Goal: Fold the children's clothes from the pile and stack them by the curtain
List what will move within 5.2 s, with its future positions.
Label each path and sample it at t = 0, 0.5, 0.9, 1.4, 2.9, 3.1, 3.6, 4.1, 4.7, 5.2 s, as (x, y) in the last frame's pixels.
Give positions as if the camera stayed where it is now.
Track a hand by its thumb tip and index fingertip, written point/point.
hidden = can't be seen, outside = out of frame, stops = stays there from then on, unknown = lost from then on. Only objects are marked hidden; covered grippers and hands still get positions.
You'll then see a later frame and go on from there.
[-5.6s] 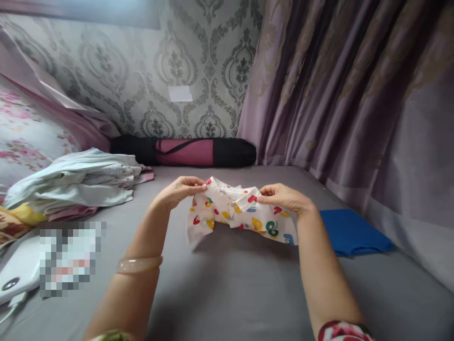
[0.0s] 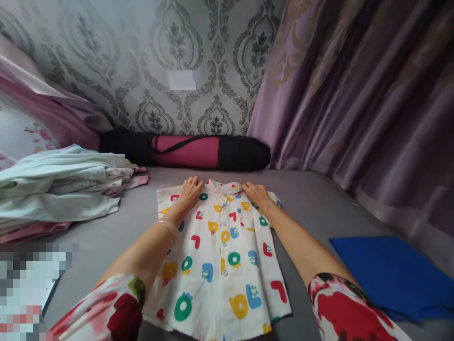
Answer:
left hand: (201, 187)/(202, 187) (175, 192)/(168, 198) (167, 194)/(165, 197) (164, 197)/(165, 198) (175, 210)/(171, 207) (162, 236)/(158, 242) (161, 276)/(146, 288) (160, 278)/(149, 278) (156, 285)/(156, 279) (185, 300)/(191, 265)
right hand: (247, 190)/(243, 191) (269, 192)/(273, 200) (276, 193)/(273, 197) (281, 202)/(279, 200) (277, 211)/(272, 207) (280, 241)/(280, 246) (278, 280)/(288, 295) (281, 281)/(282, 282) (289, 290)/(278, 275) (243, 290)/(236, 255)

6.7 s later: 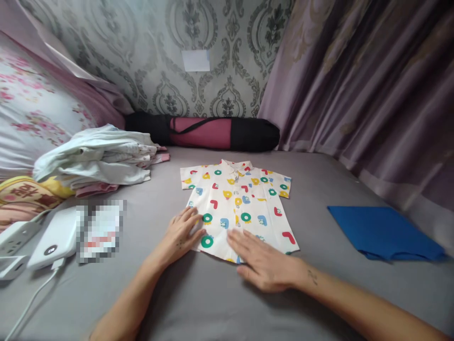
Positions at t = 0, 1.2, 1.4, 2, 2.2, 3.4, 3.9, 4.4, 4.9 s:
white child's shirt with colorful print: (236, 205) (236, 205) (236, 205) (236, 205) (236, 205) (236, 205) (238, 214) (232, 207) (230, 205)
left hand: (203, 230)/(203, 219) (205, 232)/(202, 214) (188, 215)/(192, 215) (170, 212)/(175, 206) (172, 211)/(176, 205) (209, 247)/(210, 216) (271, 193)/(267, 196) (296, 188)/(287, 182) (287, 181)/(285, 180)
right hand: (241, 276)/(224, 246) (205, 173)/(209, 166) (200, 182)/(205, 173) (170, 237)/(179, 215) (149, 280)/(155, 246) (270, 221)/(273, 205) (290, 221)/(288, 225) (294, 231)/(289, 232) (288, 230)/(285, 224)

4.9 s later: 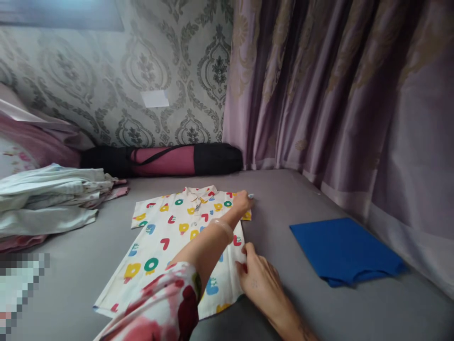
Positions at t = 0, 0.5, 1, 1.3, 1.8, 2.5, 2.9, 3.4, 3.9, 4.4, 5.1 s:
white child's shirt with colorful print: (186, 239) (190, 245) (186, 246) (186, 246) (176, 240) stops
left hand: (249, 201)/(249, 201) (219, 186)/(219, 187) (204, 198)/(196, 198) (199, 205)/(195, 193) (204, 280)/(213, 269) (208, 290)/(221, 277) (209, 291)/(221, 277) (211, 297)/(223, 282) (196, 272)/(202, 256) (183, 267)/(195, 254) (184, 265)/(195, 254)
right hand: (243, 263)/(242, 254) (236, 272)/(231, 243) (220, 294)/(207, 285) (219, 267)/(215, 249) (219, 253)/(212, 244) (204, 209)/(211, 201) (204, 200)/(209, 195) (204, 198)/(210, 190) (201, 198)/(208, 190) (191, 201)/(199, 193) (184, 197)/(187, 192)

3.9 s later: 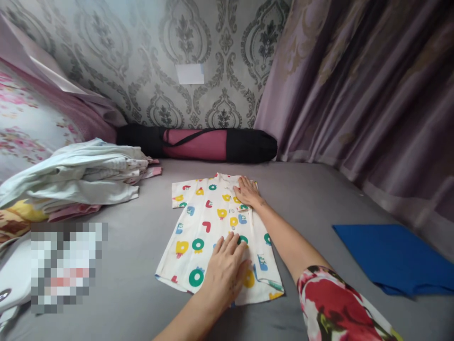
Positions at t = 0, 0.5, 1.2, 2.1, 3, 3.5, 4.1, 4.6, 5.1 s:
left hand: (246, 261)/(248, 246) (233, 254)/(242, 243) (233, 252)/(242, 242) (234, 254)/(242, 246) (232, 248)/(238, 248) (212, 233)/(213, 229) (178, 235)/(173, 237) (173, 237)/(172, 242) (175, 234)/(173, 241)
right hand: (236, 187)/(240, 179) (227, 189)/(232, 182) (220, 184)/(220, 179) (237, 189)/(241, 181) (246, 215)/(249, 202) (249, 276)/(250, 246) (238, 288)/(234, 291) (174, 198)/(172, 201) (171, 199)/(170, 196)

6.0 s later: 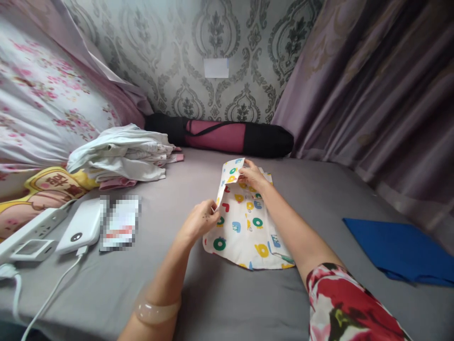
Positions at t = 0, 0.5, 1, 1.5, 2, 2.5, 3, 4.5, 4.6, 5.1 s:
left hand: (218, 213)/(217, 215) (229, 212)/(226, 217) (231, 231)/(232, 211) (229, 243)/(230, 213) (225, 213)/(226, 210) (210, 206)/(215, 202) (206, 205)/(211, 201) (243, 238)/(236, 216) (242, 238)/(236, 218) (216, 226)/(208, 231)
right hand: (239, 172)/(241, 160) (253, 182)/(256, 171) (225, 178)/(226, 170) (223, 176)/(225, 170) (224, 178)/(226, 172) (218, 188)/(224, 179) (212, 212)/(217, 198) (260, 234)/(260, 215) (259, 235)/(259, 216) (285, 232)/(293, 247)

